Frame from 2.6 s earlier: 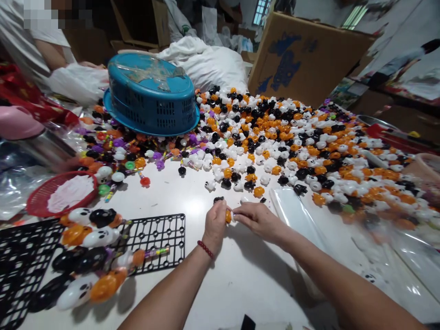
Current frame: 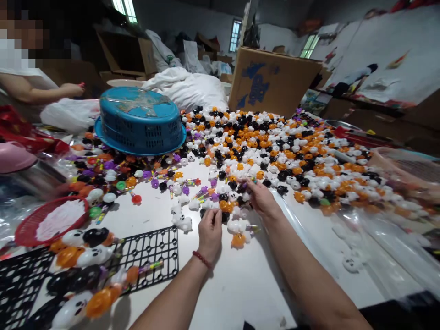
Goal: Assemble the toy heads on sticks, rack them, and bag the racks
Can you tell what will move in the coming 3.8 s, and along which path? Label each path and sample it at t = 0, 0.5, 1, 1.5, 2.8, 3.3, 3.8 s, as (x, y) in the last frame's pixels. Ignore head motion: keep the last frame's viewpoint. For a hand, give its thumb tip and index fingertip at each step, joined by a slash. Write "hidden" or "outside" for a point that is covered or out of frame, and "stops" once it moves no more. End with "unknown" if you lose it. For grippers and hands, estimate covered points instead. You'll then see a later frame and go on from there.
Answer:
stick with black collar: (243, 187) (238, 243) (249, 245) (242, 257) hidden (280, 251) (280, 251)
white ghost head: hidden hidden (216, 227) (231, 269) hidden hidden (290, 274)
white ghost head: hidden hidden hidden hidden (212, 238) (234, 252) (241, 266)
striped stick with white collar: hidden hidden hidden hidden (276, 259) (259, 264) (259, 275)
left hand: (221, 212)/(223, 215) (199, 206)/(201, 199) (220, 219)/(220, 220) (236, 248)/(237, 261) (216, 225)/(216, 228) (234, 235)/(235, 248) (236, 246)/(237, 261)
right hand: (248, 178)/(244, 179) (244, 234)/(244, 233) (260, 241)/(255, 238) (256, 264)/(252, 259) (267, 254)/(260, 250) (256, 266)/(253, 259) (249, 272)/(249, 270)

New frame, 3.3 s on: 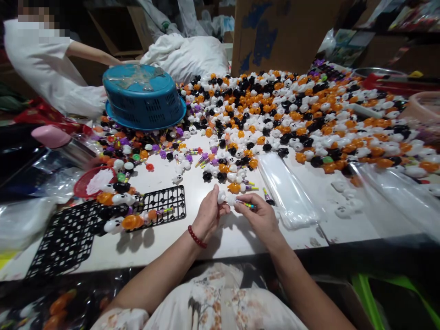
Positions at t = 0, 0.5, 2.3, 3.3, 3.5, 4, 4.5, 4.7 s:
white ghost head: (221, 196) (228, 207) hidden hidden hidden hidden hidden hidden
black toy head: hidden hidden (203, 199) (221, 177) hidden hidden hidden hidden
stick with orange collar: hidden hidden (214, 190) (229, 174) hidden hidden hidden hidden
striped stick with purple collar: hidden hidden (203, 165) (203, 165) (200, 163) (197, 152) (211, 181) (213, 183)
white ghost head: hidden hidden hidden hidden hidden (179, 176) (201, 184) (203, 185)
left hand: (220, 183)/(224, 195) (224, 192)/(226, 205) (200, 186)/(206, 197) (189, 181)/(188, 174) (180, 179)/(181, 173) (176, 170)/(180, 173) (196, 174)/(202, 184) (197, 175)/(204, 183)
right hand: (236, 203)/(237, 200) (231, 208)/(233, 209) (214, 187)/(217, 188) (223, 178)/(225, 168) (207, 167)/(204, 165) (200, 160)/(198, 158) (210, 181)/(214, 178) (212, 184)/(215, 182)

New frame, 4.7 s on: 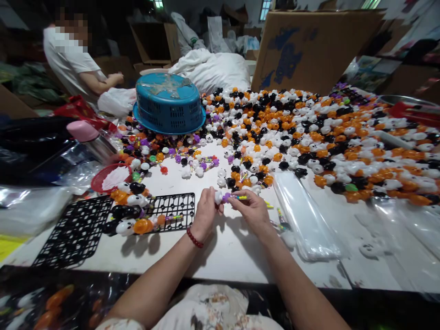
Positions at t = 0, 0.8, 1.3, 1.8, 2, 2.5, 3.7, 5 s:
striped stick with purple collar: (230, 197) (242, 198) (233, 201) (233, 201) hidden hidden hidden hidden
white ghost head: (218, 197) (234, 200) (224, 203) (224, 203) (224, 203) (224, 203) (224, 203) hidden
stick with purple collar: hidden hidden hidden (220, 183) (227, 192) (232, 200) hidden hidden
white ghost head: hidden (196, 171) (202, 184) (209, 193) (215, 199) (222, 202) hidden hidden
left hand: (214, 186)/(219, 195) (209, 178)/(208, 174) (208, 184)/(204, 178) (209, 193)/(212, 194) (214, 196)/(219, 199) (221, 197)/(220, 205) (196, 185)/(201, 182) (221, 199)/(220, 207)
right hand: (229, 198)/(231, 196) (245, 195)/(244, 192) (213, 171)/(210, 167) (223, 175)/(227, 172) (231, 185)/(236, 185) (230, 198)/(236, 195) (212, 164)/(209, 163) (221, 202)/(221, 203)

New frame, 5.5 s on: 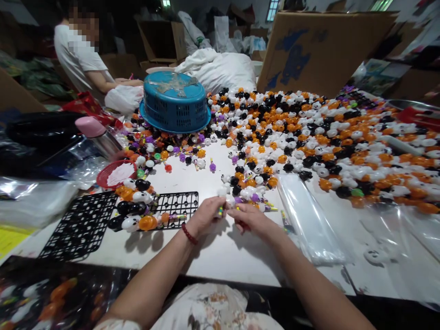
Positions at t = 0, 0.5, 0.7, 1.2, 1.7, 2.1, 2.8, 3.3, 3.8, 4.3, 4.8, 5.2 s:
stick with red collar: (234, 208) (234, 207) (234, 207) (231, 207) (232, 215) (234, 222) hidden hidden hidden hidden hidden (256, 216)
white ghost head: hidden hidden (212, 184) (221, 207) (225, 215) (230, 222) hidden hidden hidden hidden hidden (249, 217)
stick with white collar: hidden hidden hidden hidden hidden hidden hidden (231, 195) (241, 199) (238, 205) (240, 212) (270, 231)
white ghost head: hidden hidden hidden hidden hidden hidden hidden hidden (216, 191) (227, 200) (232, 207) (256, 231)
left hand: (226, 197)/(225, 209) (218, 188)/(210, 197) (219, 189)/(211, 198) (222, 190)/(227, 203) (228, 195)/(232, 210) (233, 199)/(233, 214) (226, 189)/(227, 191) (208, 167)/(208, 162) (220, 185)/(221, 188) (228, 191)/(230, 202) (231, 197)/(232, 208) (230, 181)/(231, 179)

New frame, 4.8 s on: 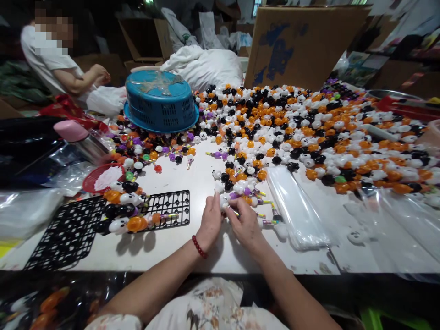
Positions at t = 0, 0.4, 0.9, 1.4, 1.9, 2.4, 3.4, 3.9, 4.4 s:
stick with white collar: (229, 207) (258, 223) hidden hidden hidden hidden hidden hidden hidden
white ghost head: (223, 203) (247, 224) stops
striped stick with purple collar: (215, 155) (215, 155) (215, 155) (209, 159) (207, 176) (211, 181) hidden hidden hidden
white ghost head: hidden (217, 175) (218, 188) (202, 183) (205, 184) (208, 187) hidden hidden hidden
stick with white collar: hidden hidden hidden hidden hidden hidden hidden (193, 150) (202, 165)
left hand: (219, 192)/(221, 204) (219, 177)/(220, 175) (215, 178)/(212, 182) (196, 175)/(208, 178) (200, 176)/(206, 185) (203, 177)/(207, 187) (206, 186)/(208, 191) (201, 183)/(206, 190) (199, 181)/(199, 182)
right hand: (227, 207)/(226, 207) (262, 188)/(256, 184) (234, 171)/(230, 171) (211, 159)/(212, 158) (207, 176)/(215, 176) (212, 182)/(217, 181) (191, 159)/(196, 156) (190, 156)/(192, 148) (198, 170)/(199, 171)

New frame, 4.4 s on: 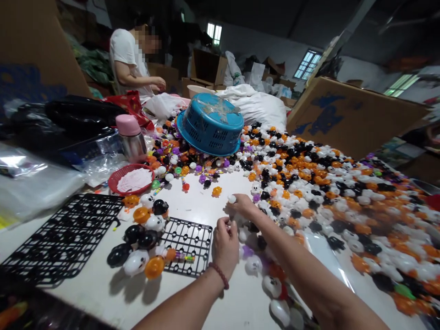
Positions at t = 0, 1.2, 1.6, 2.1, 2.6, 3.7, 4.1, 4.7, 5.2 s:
stick with white collar: (232, 199) (285, 265) (268, 316) outside outside (257, 293) stops
orange pumpkin head: (217, 192) (278, 283) outside outside outside (245, 279) stops
left hand: (233, 222)/(230, 221) (272, 262)/(266, 262) (257, 303)/(247, 311) (237, 321)/outside outside (145, 297)/(160, 277) (156, 282)/(174, 264) (151, 276)/(172, 261) (152, 275)/(174, 257)
right hand: (227, 203)/(228, 204) (289, 289)/(286, 256) outside/(277, 329) outside outside (204, 274)/(198, 266) (188, 259)/(184, 259) (173, 253)/(165, 241) (169, 256)/(158, 259)

